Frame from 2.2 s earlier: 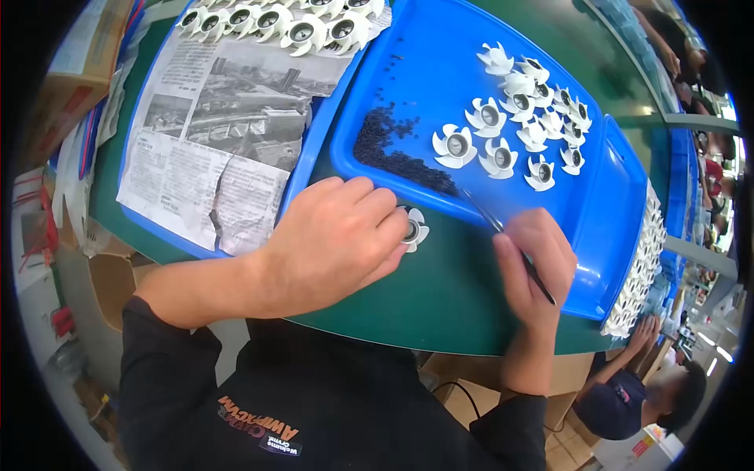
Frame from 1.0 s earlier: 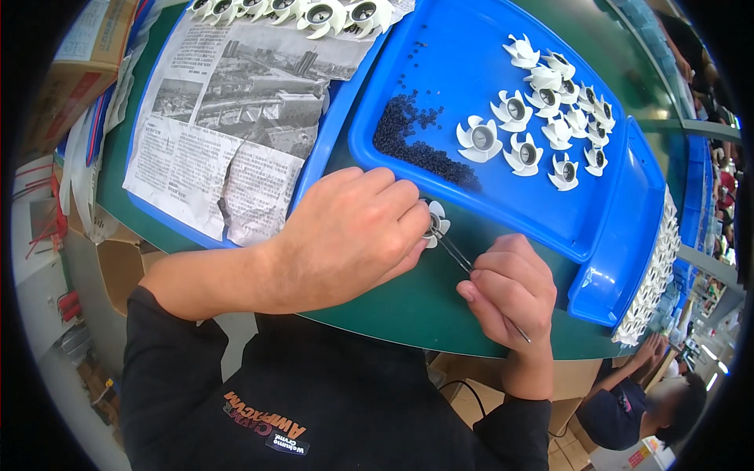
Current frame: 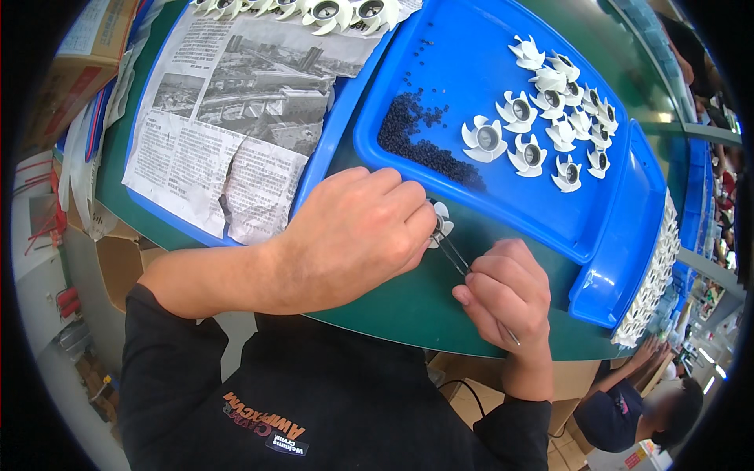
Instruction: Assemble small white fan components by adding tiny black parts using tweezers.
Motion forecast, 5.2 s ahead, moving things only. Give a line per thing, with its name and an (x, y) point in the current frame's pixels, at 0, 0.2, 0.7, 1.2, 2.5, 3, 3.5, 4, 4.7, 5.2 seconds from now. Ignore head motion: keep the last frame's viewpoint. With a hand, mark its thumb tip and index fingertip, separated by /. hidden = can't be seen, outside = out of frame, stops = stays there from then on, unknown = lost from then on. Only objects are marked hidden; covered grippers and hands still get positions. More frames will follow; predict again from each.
metal tweezers: (474, 283) (474, 283) (471, 278) (474, 283) (541, 244) (524, 228) (532, 244) (476, 286) stops
white plastic fan: (435, 225) (436, 223) (437, 224) (437, 224) (187, 27) stops
white plastic fan: (485, 138) (485, 138) (485, 138) (485, 138) (485, 138) (472, 148) (415, 240) (426, 230) stops
right hand: (446, 291)/(469, 286) (446, 292)/(469, 286) (446, 284)/(466, 281) (453, 286)/(472, 283) (524, 228)/(535, 232) (509, 221)/(520, 225) (512, 234)/(523, 238) (452, 286)/(466, 284) stops

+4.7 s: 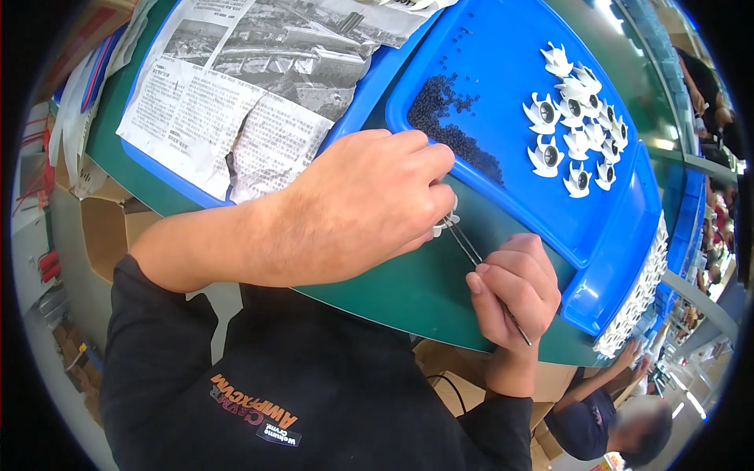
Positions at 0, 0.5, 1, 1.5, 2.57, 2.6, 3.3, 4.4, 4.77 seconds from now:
metal tweezers: (485, 274) (485, 275) (483, 275) (477, 273) (530, 292) (533, 292) (539, 260) (531, 233) (535, 259)
white plastic fan: (442, 214) (442, 215) (441, 215) (441, 213) (429, 186) (411, 150) hidden outside outside
white plastic fan: (543, 113) (543, 113) (543, 113) (543, 113) (543, 113) (543, 113) (543, 113) (438, 229) (417, 226)
left hand: (413, 229)/(427, 201) (413, 229)/(427, 201) (412, 230)/(426, 202) (412, 230)/(427, 202) (403, 197)/(403, 163) (395, 172)/(395, 133) (345, 3)/outside (401, 240)/(441, 218) (384, 247)/(425, 209)
right hand: (461, 273)/(478, 272) (459, 274)/(475, 272) (458, 274)/(474, 272) (453, 272)/(469, 271) (508, 292)/(522, 291) (519, 292)/(532, 292) (523, 246)/(534, 255) (512, 215)/(523, 222) (512, 250)/(526, 252)

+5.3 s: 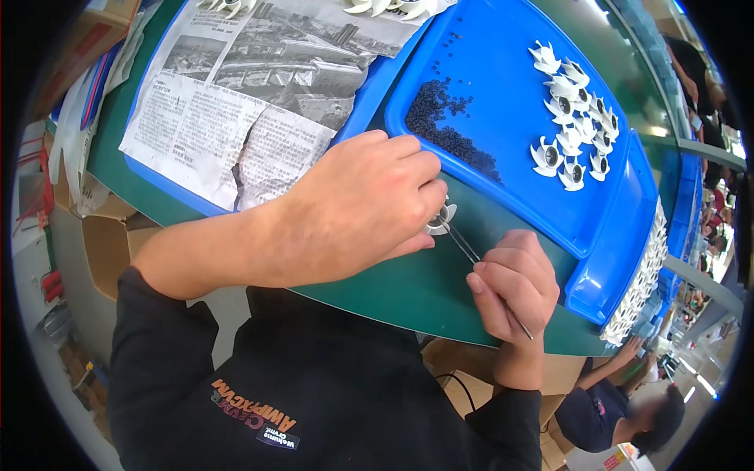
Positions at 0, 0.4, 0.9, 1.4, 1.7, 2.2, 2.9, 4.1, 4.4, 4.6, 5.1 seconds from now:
metal tweezers: (484, 273) (483, 272) (483, 272) (481, 270) (478, 270) (476, 267) (537, 276) (539, 231) (538, 210) (539, 211) (540, 217)
white plastic fan: (437, 217) (437, 216) (438, 216) (438, 214) (439, 217) (437, 215) (276, 6) outside stops
white plastic fan: (548, 157) (548, 157) (548, 157) (548, 157) (548, 157) (548, 157) (548, 157) (448, 204) (434, 227) (426, 240) (433, 222)
left hand: (410, 241)/(430, 196) (411, 242)/(431, 196) (411, 241)/(430, 195) (411, 240)/(431, 193) (410, 240)/(430, 195) (410, 238)/(427, 197) (278, 23)/outside (429, 225)/(447, 193) (409, 262)/(433, 230) (403, 258)/(429, 220) (410, 244)/(423, 212)
right hand: (460, 275)/(475, 270) (459, 273)/(473, 268) (459, 273)/(473, 269) (457, 273)/(471, 268) (455, 271)/(468, 267) (453, 267)/(467, 262) (520, 268)/(532, 271) (523, 219)/(532, 220) (519, 199)/(527, 202) stops

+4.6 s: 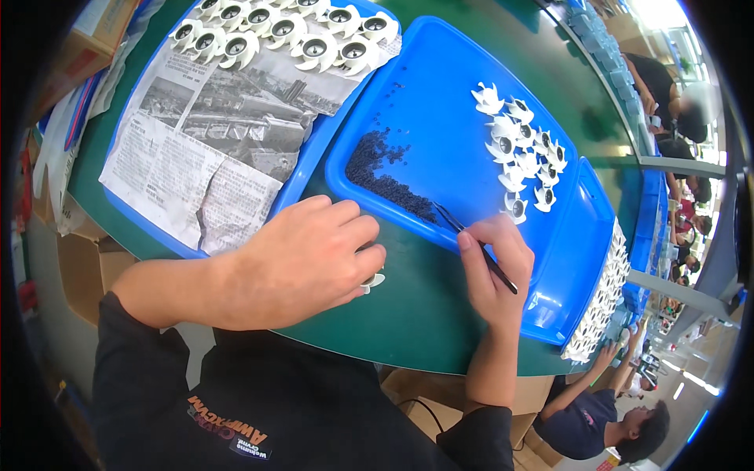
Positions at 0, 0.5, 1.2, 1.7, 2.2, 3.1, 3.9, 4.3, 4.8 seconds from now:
metal tweezers: (476, 246) (476, 251) (427, 302) (426, 302) (423, 303) (419, 303) (419, 304) (415, 297) (469, 315)
white plastic fan: (369, 277) (374, 260) (378, 259) (378, 261) (378, 261) (379, 260) (379, 259) (378, 257) (330, 164)
left hand: (348, 293)/(370, 259) (354, 281)/(363, 252) (355, 273)/(363, 250) (354, 272)/(362, 249) (355, 271)/(362, 248) (356, 268)/(365, 247) (358, 270)/(364, 249) (357, 268)/(363, 247) (314, 187)/(316, 156)
right hand: (458, 235)/(464, 238) (459, 239)/(465, 241) (403, 302)/(413, 297) (402, 305)/(411, 300) unknown

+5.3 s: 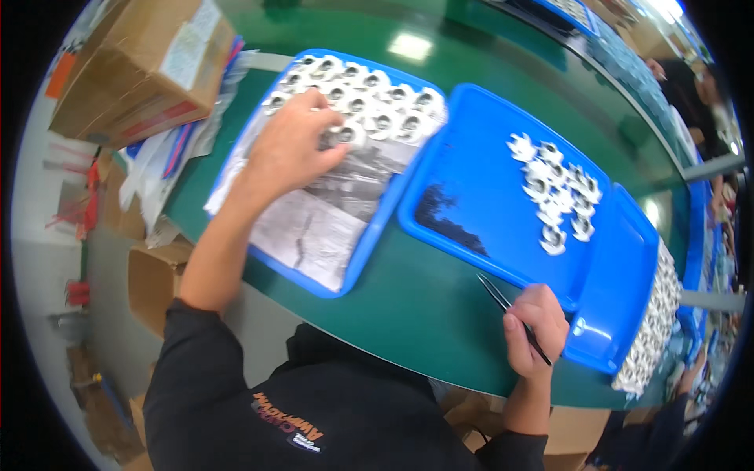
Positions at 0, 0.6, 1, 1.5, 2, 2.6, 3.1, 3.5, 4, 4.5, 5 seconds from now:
metal tweezers: (515, 318) (527, 281) (545, 257) (545, 258) (543, 265) (474, 325) (466, 321) stops
white plastic fan: (536, 172) (522, 174) (509, 175) (435, 292) (423, 281) (430, 278) stops
left hand: (345, 145)/(340, 123) (526, 170)/(545, 158) (492, 190)/(514, 161) (416, 310)/(436, 285) (402, 304)/(419, 270) (414, 299)/(421, 272) stops
right hand: (503, 312)/(511, 312) (514, 269)/(520, 272) (535, 243)/(540, 246) (534, 244)/(538, 247) (532, 253)/(536, 256) (456, 331)/(465, 323) (448, 325)/(455, 317) (448, 325)/(455, 317) (441, 318)/(447, 312) (448, 325)/(455, 317) (448, 322)/(453, 315)

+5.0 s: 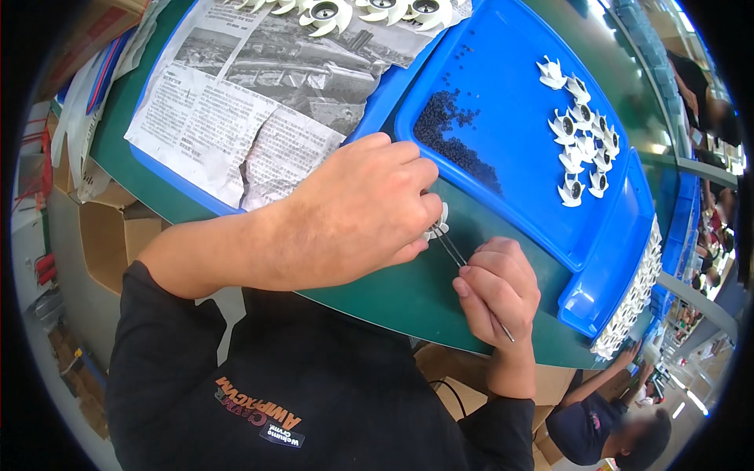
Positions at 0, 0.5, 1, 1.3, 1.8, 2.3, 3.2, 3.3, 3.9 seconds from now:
metal tweezers: (470, 278) (464, 271) (468, 275) (468, 275) (523, 294) (594, 295) (606, 243) (605, 241) (604, 235)
white plastic fan: (432, 220) (430, 221) (432, 219) (433, 218) (399, 61) (353, 33) (364, 35) stops
white plastic fan: (598, 184) (598, 184) (598, 184) (598, 184) (598, 184) (598, 184) (536, 230) (508, 241) (418, 237)
right hand: (447, 278)/(460, 275) (443, 277)/(454, 271) (446, 276)/(458, 271) (445, 273)/(458, 269) (507, 294)/(520, 290) (584, 257)/(592, 266) (605, 221)/(602, 226) stops

